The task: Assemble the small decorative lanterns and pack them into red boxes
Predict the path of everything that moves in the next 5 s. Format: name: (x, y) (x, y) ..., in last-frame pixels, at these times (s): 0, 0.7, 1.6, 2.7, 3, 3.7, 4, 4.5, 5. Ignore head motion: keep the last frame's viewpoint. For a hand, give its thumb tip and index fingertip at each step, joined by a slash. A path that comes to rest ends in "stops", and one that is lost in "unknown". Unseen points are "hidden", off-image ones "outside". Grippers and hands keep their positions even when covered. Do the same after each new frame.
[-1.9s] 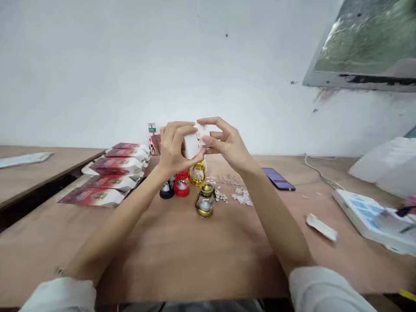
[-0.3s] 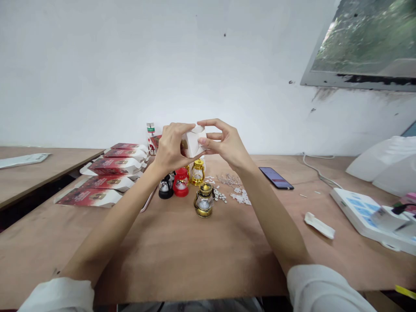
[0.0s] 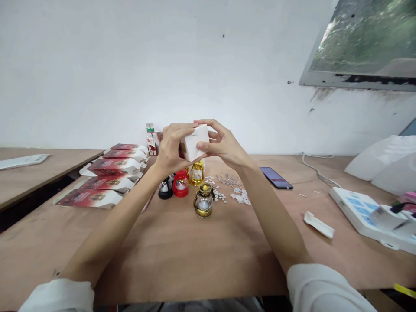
red cardboard box: (194, 143) (172, 140) (194, 140) (201, 163) (203, 157) (199, 158) (200, 160) (198, 158) (198, 153)
bronze lantern: (203, 200) (203, 200) (218, 144) (209, 143) (202, 143) hidden hidden hidden hidden
left hand: (207, 160)/(196, 131) (177, 133)/(167, 112) (204, 152)/(188, 128) (209, 165)/(204, 136) (211, 157)/(210, 123) (207, 159)/(210, 133) (208, 160)/(209, 141) (204, 157)/(203, 142) (208, 150)/(201, 130)
right hand: (197, 145)/(194, 125) (174, 178)/(168, 157) (234, 106)/(213, 115) (198, 134)/(207, 139) (220, 120)/(212, 116) (202, 137)/(200, 124) (208, 131)/(198, 125) (204, 135)/(202, 134) (200, 148)/(199, 129)

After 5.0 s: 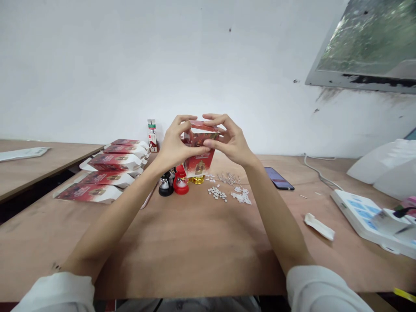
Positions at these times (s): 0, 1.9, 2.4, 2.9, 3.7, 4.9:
red cardboard box: (200, 151) (187, 145) stops
red lantern: (181, 182) (181, 182) (181, 182) (190, 186) (226, 190) (223, 190)
left hand: (211, 147)/(204, 127) (181, 153)/(189, 140) unknown
right hand: (203, 146)/(203, 126) (193, 139)/(187, 131) (186, 173)/(176, 173) (198, 173)/(195, 180) (209, 196)/(215, 188) (216, 192)/(220, 187)

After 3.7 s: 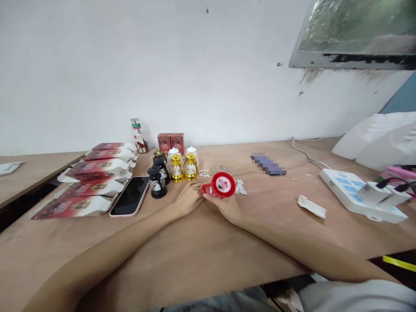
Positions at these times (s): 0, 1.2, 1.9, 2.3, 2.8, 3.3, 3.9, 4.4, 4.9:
red lantern: (219, 185) (216, 186) (209, 185) (215, 181) (216, 192) (214, 194) (217, 188) (215, 189) (214, 192)
silver button battery: hidden (194, 192) (194, 194) (191, 177) (212, 190) hidden hidden hidden hidden
silver button battery: hidden (197, 193) (197, 193) (197, 193) hidden hidden (198, 193) (200, 178) (214, 192)
left hand: (207, 196)/(210, 199) (195, 195)/(193, 196) (195, 195)/(194, 195) (190, 177)/(191, 181) (211, 191)/(211, 193) (214, 195)/(208, 197) (196, 195)/(198, 196) (197, 181)/(199, 183) (212, 194)/(211, 194)
right hand: (203, 193)/(208, 184) (210, 188)/(214, 183) (204, 193)/(207, 184) (206, 193)/(207, 182) (205, 195)/(211, 179) (207, 196)/(208, 183) (206, 191)/(214, 178) (206, 193)/(212, 179) (206, 195)/(209, 181)

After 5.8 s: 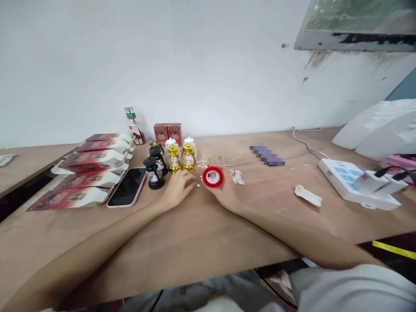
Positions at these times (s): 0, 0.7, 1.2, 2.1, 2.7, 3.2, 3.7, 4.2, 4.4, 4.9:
red lantern: (213, 178) (210, 180) (210, 182) (210, 182) (212, 182) (187, 181) (184, 178) (187, 181) (186, 180) (190, 183)
silver button battery: (198, 185) (200, 169) (209, 181) hidden hidden hidden hidden hidden hidden hidden
white plastic battery cover: hidden hidden hidden hidden hidden hidden hidden (216, 174) (207, 180) (206, 179)
left hand: (197, 184)/(197, 184) (198, 172)/(198, 172) (208, 182)/(206, 181) (207, 182)/(206, 182) (210, 192)/(210, 171) (198, 186)/(186, 176) (196, 184)/(184, 175) (195, 188)/(185, 176) (195, 187)/(185, 176) (197, 190)/(189, 177)
right hand: (203, 181)/(211, 168) (203, 183)/(208, 170) (203, 185)/(206, 172) (203, 185)/(206, 172) (204, 186)/(208, 171) (217, 174)/(214, 166) (224, 180)/(223, 179) (215, 174)/(212, 176) (207, 179)/(203, 181) (209, 180)/(208, 180)

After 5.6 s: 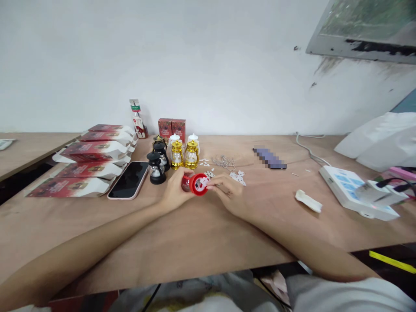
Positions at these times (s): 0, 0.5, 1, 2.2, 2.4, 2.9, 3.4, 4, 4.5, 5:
left hand: (202, 192)/(193, 176) (202, 191)/(194, 177) (203, 192)/(195, 179) (202, 194)/(194, 180) (200, 194)/(193, 178) (200, 197)/(193, 182) (199, 198)/(190, 185) (202, 199)/(193, 180) stops
right hand: (210, 186)/(206, 188) (209, 190)/(205, 185) (211, 193)/(199, 191) (203, 200)/(201, 192) (202, 197)/(201, 190) (208, 193)/(205, 188) (208, 193)/(205, 187) (205, 195)/(206, 184) (210, 188)/(214, 182) (208, 189)/(212, 183)

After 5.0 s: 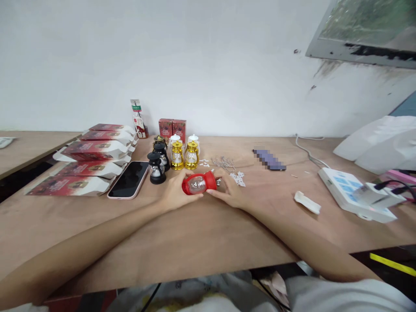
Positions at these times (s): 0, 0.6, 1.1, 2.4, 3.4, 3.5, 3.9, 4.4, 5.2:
white plastic battery cover: hidden hidden (211, 174) (201, 183) (203, 187) (203, 188) (201, 188) (197, 181) (197, 181)
left hand: (201, 195)/(194, 178) (203, 196)/(196, 177) (201, 191)/(188, 172) (193, 193)/(193, 177) (192, 196)/(195, 180) (192, 196)/(194, 180) (193, 193)/(194, 179) (193, 189)/(192, 174) (192, 189)/(191, 174)
right hand: (208, 189)/(211, 183) (210, 189)/(212, 182) (211, 163)/(210, 165) (212, 182)/(204, 185) (211, 182)/(205, 185) (209, 183)/(204, 186) (204, 186)/(200, 187) (226, 163)/(224, 163) (231, 154)/(228, 156)

